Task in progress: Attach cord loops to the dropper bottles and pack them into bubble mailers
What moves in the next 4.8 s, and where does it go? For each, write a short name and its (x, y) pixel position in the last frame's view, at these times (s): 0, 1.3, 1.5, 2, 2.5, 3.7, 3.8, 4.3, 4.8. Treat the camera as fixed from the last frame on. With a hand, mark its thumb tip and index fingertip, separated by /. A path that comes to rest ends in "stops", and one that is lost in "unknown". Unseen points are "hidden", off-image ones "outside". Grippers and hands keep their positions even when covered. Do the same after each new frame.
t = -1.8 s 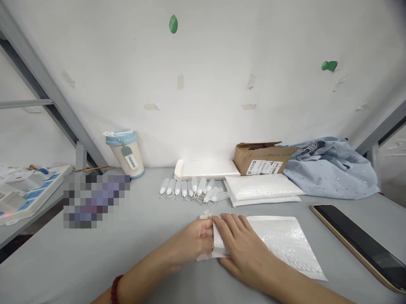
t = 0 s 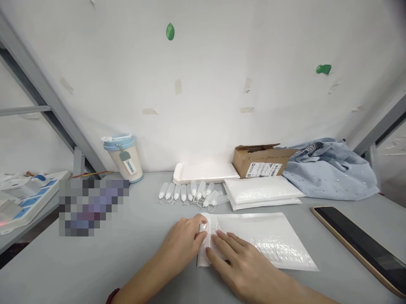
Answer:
white bubble mailer: (255, 241) (281, 201) (271, 188) (262, 185) stops
white bubble mailer: (206, 171) (206, 171) (206, 171) (206, 171) (208, 168) (230, 234) (247, 247) (252, 242) (260, 239)
left hand: (202, 231)/(207, 224) (249, 201)/(235, 217) (248, 183)/(237, 189) (213, 176)/(212, 177) (207, 173)/(206, 180) (191, 213)/(195, 213) (201, 229)/(208, 222) (212, 238)/(214, 240) (195, 210)/(201, 206)
right hand: (219, 261)/(207, 249) (253, 194)/(253, 188) (250, 194)/(252, 183) (257, 187)/(250, 181) (252, 199)/(251, 181) (229, 265)/(220, 240) (225, 270)/(215, 227) (231, 259)/(213, 221) (239, 238)/(223, 222)

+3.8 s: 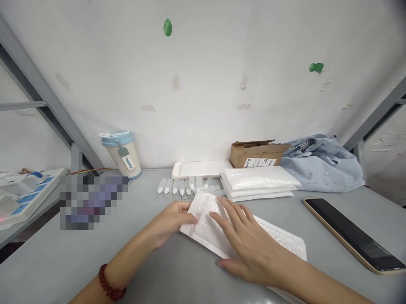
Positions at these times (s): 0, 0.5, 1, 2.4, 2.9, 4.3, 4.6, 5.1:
white bubble mailer: (242, 236) (247, 230) (254, 228) stops
small white dropper bottle: (208, 192) (208, 192) (208, 192) (208, 192) (208, 192) (199, 208) hidden hidden
left hand: (199, 220)/(206, 214) (210, 228)/(211, 230) (193, 203)/(199, 199) (202, 208)/(203, 209) (207, 225)/(218, 234) (191, 200)/(190, 201) (207, 226)/(211, 228) (191, 202)/(197, 197)
right hand: (222, 257)/(212, 218) (227, 247)/(210, 213) (235, 228)/(220, 214) (229, 231)/(218, 211) (230, 240)/(214, 222) (237, 237)/(221, 215) (236, 238)/(217, 220) (236, 237)/(215, 216)

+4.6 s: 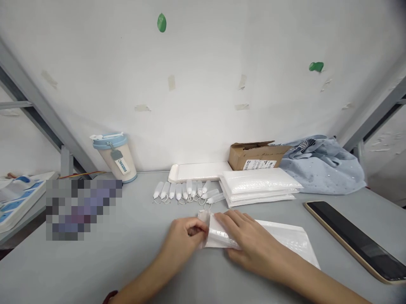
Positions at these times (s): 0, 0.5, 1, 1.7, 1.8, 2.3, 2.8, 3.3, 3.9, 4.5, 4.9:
white bubble mailer: (258, 238) (254, 237) (256, 236) (259, 238) (259, 238) (256, 234) (241, 229) (250, 232) (275, 229) (271, 179) (266, 174)
left hand: (206, 233)/(210, 235) (189, 207)/(195, 202) (184, 198)/(186, 195) (209, 238)/(215, 261) (210, 243)/(216, 267) (204, 222)/(205, 218) (198, 210)/(188, 227) (207, 236)/(217, 241) (218, 226)/(214, 241) (238, 170)/(231, 180) (209, 171)/(208, 176)
right hand: (237, 246)/(216, 226) (236, 245)/(214, 222) (235, 243)/(216, 218) (234, 246)/(214, 223) (234, 248)/(213, 226) (237, 245)/(212, 221) (231, 235)/(212, 221) (225, 241)/(216, 238) (244, 208)/(238, 214) (254, 187)/(260, 179) (259, 179)/(259, 184)

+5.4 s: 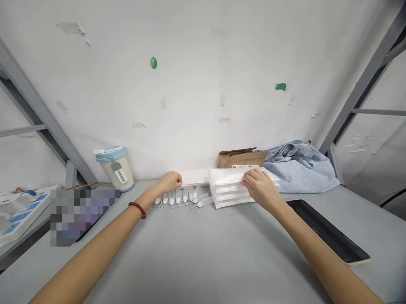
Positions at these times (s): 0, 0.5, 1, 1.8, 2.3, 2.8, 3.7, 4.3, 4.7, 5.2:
white bubble mailer: (192, 177) (184, 178) (152, 178) (222, 220) (225, 241) (225, 237) (224, 240) (237, 232) stops
small white dropper bottle: (200, 198) (200, 198) (200, 198) (200, 198) (200, 198) (200, 198) (200, 198) (200, 198) (193, 205) (183, 216)
left hand: (186, 183)/(185, 181) (160, 177)/(162, 180) (130, 189)/(132, 189) (187, 259)/(194, 268) (189, 237)/(193, 239) (186, 228)/(192, 228) (194, 237)/(188, 242) (185, 190)/(187, 191) (207, 205)/(206, 206) (187, 216)/(190, 216)
right hand: (243, 180)/(244, 185) (233, 187)/(236, 183) (216, 215)/(211, 199) (236, 185)/(233, 179) (247, 177)/(242, 178) (215, 277)/(199, 223) (212, 257)/(190, 233) (214, 242)/(199, 225) (212, 246)/(201, 226) (216, 244)/(202, 211)

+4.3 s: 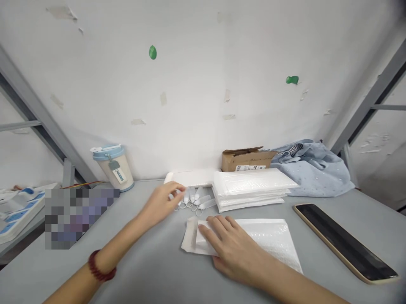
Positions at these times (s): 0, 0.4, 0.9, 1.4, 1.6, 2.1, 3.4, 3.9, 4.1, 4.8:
white bubble mailer: (242, 241) (245, 243) (245, 240) (241, 239) (243, 241) (242, 233) (236, 235) (237, 229) (239, 231) (248, 232)
small white dropper bottle: (203, 199) (195, 207) (183, 220) hidden hidden hidden hidden hidden hidden hidden
small white dropper bottle: (207, 204) (207, 204) (207, 204) (207, 204) (207, 204) (182, 198) hidden hidden hidden hidden
left hand: (186, 193)/(188, 194) (209, 208)/(208, 209) (188, 221)/(190, 221) (188, 214)/(197, 209) (199, 209)/(207, 205) (183, 191)/(180, 189) (196, 238)/(202, 250) (188, 219)/(188, 212) (194, 232)/(202, 224) (200, 240)/(213, 228)
right hand: (216, 251)/(200, 231) (215, 256)/(202, 232) (218, 253)/(204, 215) (218, 255)/(201, 221) (217, 256)/(201, 221) (217, 249)/(204, 216) (212, 256)/(196, 229) (212, 243)/(200, 231) (210, 246)/(201, 235) (215, 240)/(213, 244)

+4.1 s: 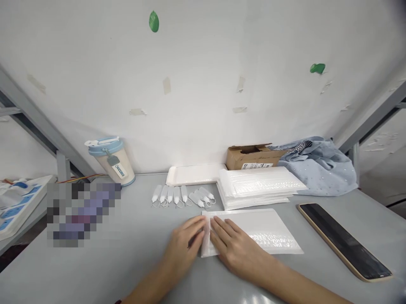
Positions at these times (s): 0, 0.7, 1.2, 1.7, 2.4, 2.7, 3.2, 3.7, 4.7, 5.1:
white bubble mailer: (249, 233) (262, 238) (280, 239) (285, 237) (284, 233) (284, 234) (286, 231) stops
white bubble mailer: (195, 174) (195, 174) (195, 174) (195, 174) (195, 174) (195, 174) (196, 174) (178, 174) (235, 240) (245, 247)
left hand: (202, 231)/(209, 222) (210, 241)/(221, 228) (248, 239)/(237, 250) (250, 227)/(239, 240) (218, 199)/(214, 208) (197, 178)/(197, 181) (200, 178)/(199, 172) (164, 193)/(167, 196) (191, 224)/(193, 215) (210, 244)/(202, 248)
right hand: (218, 244)/(208, 232) (224, 240)/(222, 243) (243, 216)/(240, 222) (243, 211)/(242, 214) (237, 216)/(239, 219) (234, 216)/(236, 219) (234, 215)/(236, 218) (232, 214)/(229, 204) (225, 258)/(208, 221) (221, 261)/(204, 231)

